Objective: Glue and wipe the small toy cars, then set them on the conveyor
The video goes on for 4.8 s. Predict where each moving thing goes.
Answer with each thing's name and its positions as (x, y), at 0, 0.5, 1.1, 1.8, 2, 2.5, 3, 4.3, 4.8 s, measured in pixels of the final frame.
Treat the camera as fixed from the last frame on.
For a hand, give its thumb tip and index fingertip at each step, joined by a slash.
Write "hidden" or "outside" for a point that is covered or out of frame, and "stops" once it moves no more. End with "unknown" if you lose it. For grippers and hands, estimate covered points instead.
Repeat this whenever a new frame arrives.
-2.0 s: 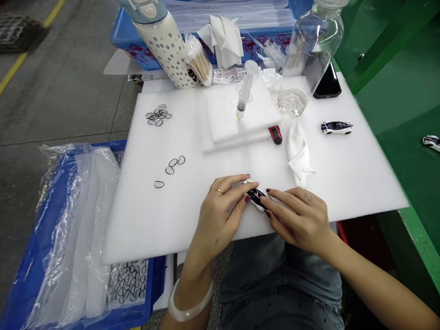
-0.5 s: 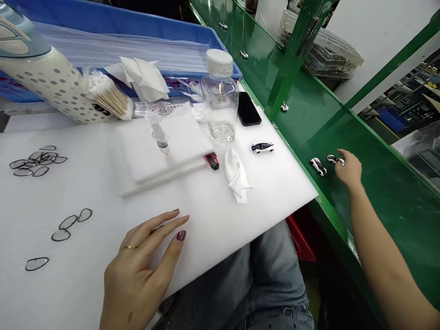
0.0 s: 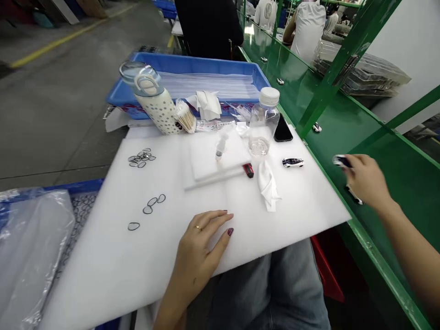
white and black toy car: (342, 162) (229, 231) (239, 236) (237, 231) (238, 231) (240, 231) (242, 231) (240, 222) (240, 222)
glue syringe: (221, 146) (221, 146) (244, 190) (270, 206) (269, 207) (269, 210) (276, 206) (220, 142) (220, 142)
white wiping cloth: (268, 186) (268, 186) (268, 186) (268, 186) (268, 186) (268, 186) (268, 186) (285, 191) (298, 192)
left hand: (227, 229)/(232, 216) (233, 235)/(230, 211) (241, 242)/(246, 218) (241, 234)/(245, 226) (242, 234)/(245, 227) (241, 235)/(245, 227) (241, 237)/(244, 220) (139, 210)/(156, 211) (147, 203)/(151, 214)
right hand: (339, 169)/(338, 162) (221, 165)/(228, 155) (252, 186)/(251, 200) (298, 176)/(272, 217) (295, 180)/(272, 219) (297, 184)/(270, 225) (308, 172)/(273, 217) (294, 162)/(297, 175) unknown

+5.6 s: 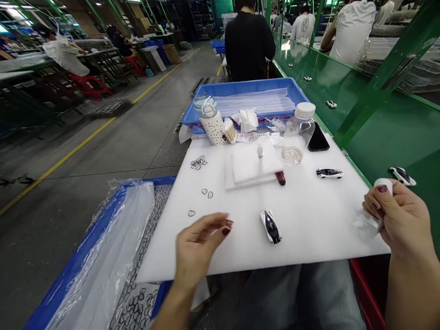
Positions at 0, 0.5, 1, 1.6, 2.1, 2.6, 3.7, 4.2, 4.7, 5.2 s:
white and black toy car: (271, 226) (271, 226) (271, 226) (270, 224) (269, 226) (269, 226) (271, 228) (270, 228) (272, 229) (293, 214)
white wiping cloth: (371, 213) (292, 225) (286, 229) (284, 221) (287, 223) (285, 224) (280, 234) (303, 189) (311, 195) (311, 195)
small black-rimmed window piece: (229, 225) (251, 225) (249, 226) (269, 223) hidden hidden hidden hidden hidden hidden
left hand: (228, 225)/(225, 214) (259, 234)/(261, 229) (262, 234)/(261, 230) (268, 232)/(271, 227) (270, 231)/(268, 218) (266, 231)/(269, 217) (270, 236)/(275, 215) (273, 239)/(272, 216) (279, 250)/(272, 216) (260, 238)/(256, 202)
right hand: (377, 181)/(381, 195) (296, 226)/(288, 224) (292, 233)/(282, 233) (282, 221)/(276, 220) (280, 224)/(275, 221) (277, 224)/(275, 221) (287, 240)/(280, 234) (300, 205)/(296, 193) (280, 239)/(275, 230) (301, 218)/(299, 196)

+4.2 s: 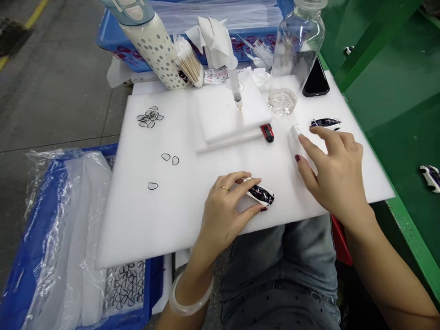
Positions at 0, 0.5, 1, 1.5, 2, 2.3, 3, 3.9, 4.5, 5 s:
white and black toy car: (258, 193) (260, 194) (289, 176) (425, 189) stops
white and black toy car: (431, 178) (431, 178) (431, 178) outside (254, 200) (252, 198) (258, 196) (257, 195) (259, 195) (262, 207)
glue syringe: (235, 85) (235, 85) (235, 85) (235, 85) (235, 85) (235, 85) (316, 160) (296, 169) (298, 174) (251, 50)
white wiping cloth: (298, 145) (308, 152) stops
left hand: (262, 204)/(260, 180) (268, 214)/(259, 180) (245, 209)/(239, 165) (249, 198)/(249, 177) (258, 204)/(241, 169) (264, 208)/(253, 183) (267, 199)/(261, 184) (264, 196)/(260, 188) (267, 196)/(261, 186) (267, 214)/(262, 191)
right hand: (295, 165)/(290, 150) (270, 204)/(264, 195) (295, 179)/(294, 154) outside (271, 189)/(254, 187) (241, 118)/(249, 102) (371, 115)/(295, 181) (360, 120)/(305, 187) (351, 116)/(307, 194) outside/(251, 80)

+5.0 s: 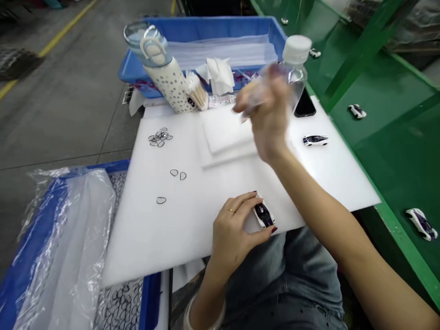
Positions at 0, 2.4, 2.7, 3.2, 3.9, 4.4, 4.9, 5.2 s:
white and black toy car: (263, 215) (259, 203) stops
glue syringe: (254, 99) (216, 127) stops
white wiping cloth: (307, 163) (330, 111) (339, 41) (287, 63) (326, 73) (302, 197) (254, 224) (253, 224)
clear bottle with white cap: (291, 75) (343, 75) (304, 82) (269, 108) (288, 87) stops
small black-rimmed window piece: (161, 200) (187, 133) (195, 139) (194, 143) (215, 172) (245, 216) (241, 221) (242, 222)
left hand: (268, 224)/(263, 201) (191, 129)/(191, 132) (198, 137)/(203, 140) (199, 140)/(205, 145) (214, 177)/(220, 181) (245, 213)/(250, 210) (251, 221)/(247, 214) (252, 222)/(248, 214)
right hand: (294, 64)/(253, 114) (352, 78)/(347, 73) (334, 42)/(342, 34) (284, 70)/(287, 29) (370, 1)/(361, 29) (306, 185)/(306, 198) (262, 226)/(251, 223) (264, 230)/(253, 227)

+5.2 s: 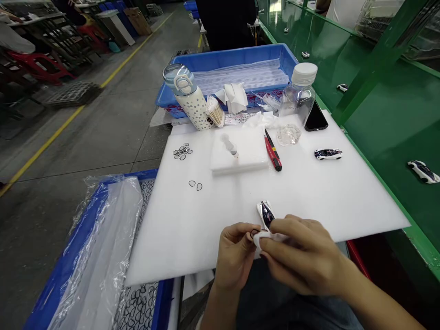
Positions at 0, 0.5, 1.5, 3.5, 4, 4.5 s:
white and black toy car: (266, 215) (269, 217) (267, 217) outside stops
white and black toy car: (423, 171) (423, 171) hidden outside (292, 218) (268, 225)
white wiping cloth: (262, 238) (301, 216) (286, 220) (320, 170) stops
small black-rimmed window piece: (250, 237) (269, 223) hidden hidden hidden hidden
left hand: (260, 237)/(256, 228) (266, 227)/(269, 221) (266, 222)/(266, 211) unknown
right hand: (270, 247)/(260, 243) (291, 215)/(289, 214) (277, 217)/(276, 217) outside (297, 212)/(281, 202) (230, 152)/(233, 152)

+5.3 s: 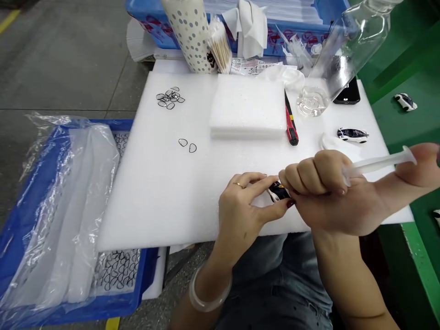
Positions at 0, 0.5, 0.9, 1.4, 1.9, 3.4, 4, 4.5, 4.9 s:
white and black toy car: (280, 192) (280, 193) (280, 192) (279, 201) (282, 197) stops
glue syringe: (354, 171) (356, 179) (316, 121) (287, 79) stops
white wiping cloth: (338, 145) (338, 145) (338, 145) (337, 153) (337, 162) (395, 196) (270, 199) (309, 187) (294, 193)
small black-rimmed window piece: (192, 148) (192, 148) (192, 148) (192, 148) hidden (235, 181) (255, 204) (263, 210) (279, 202)
left hand: (288, 194)/(281, 182) (287, 197)/(281, 182) (287, 201)/(279, 182) (277, 217)/(284, 192) (193, 143)/(196, 144) (242, 184)/(250, 181) (268, 207)/(264, 199) (273, 214)/(270, 203) (280, 205)/(288, 200)
right hand: (336, 179)/(263, 187) (352, 165)/(330, 206) unknown

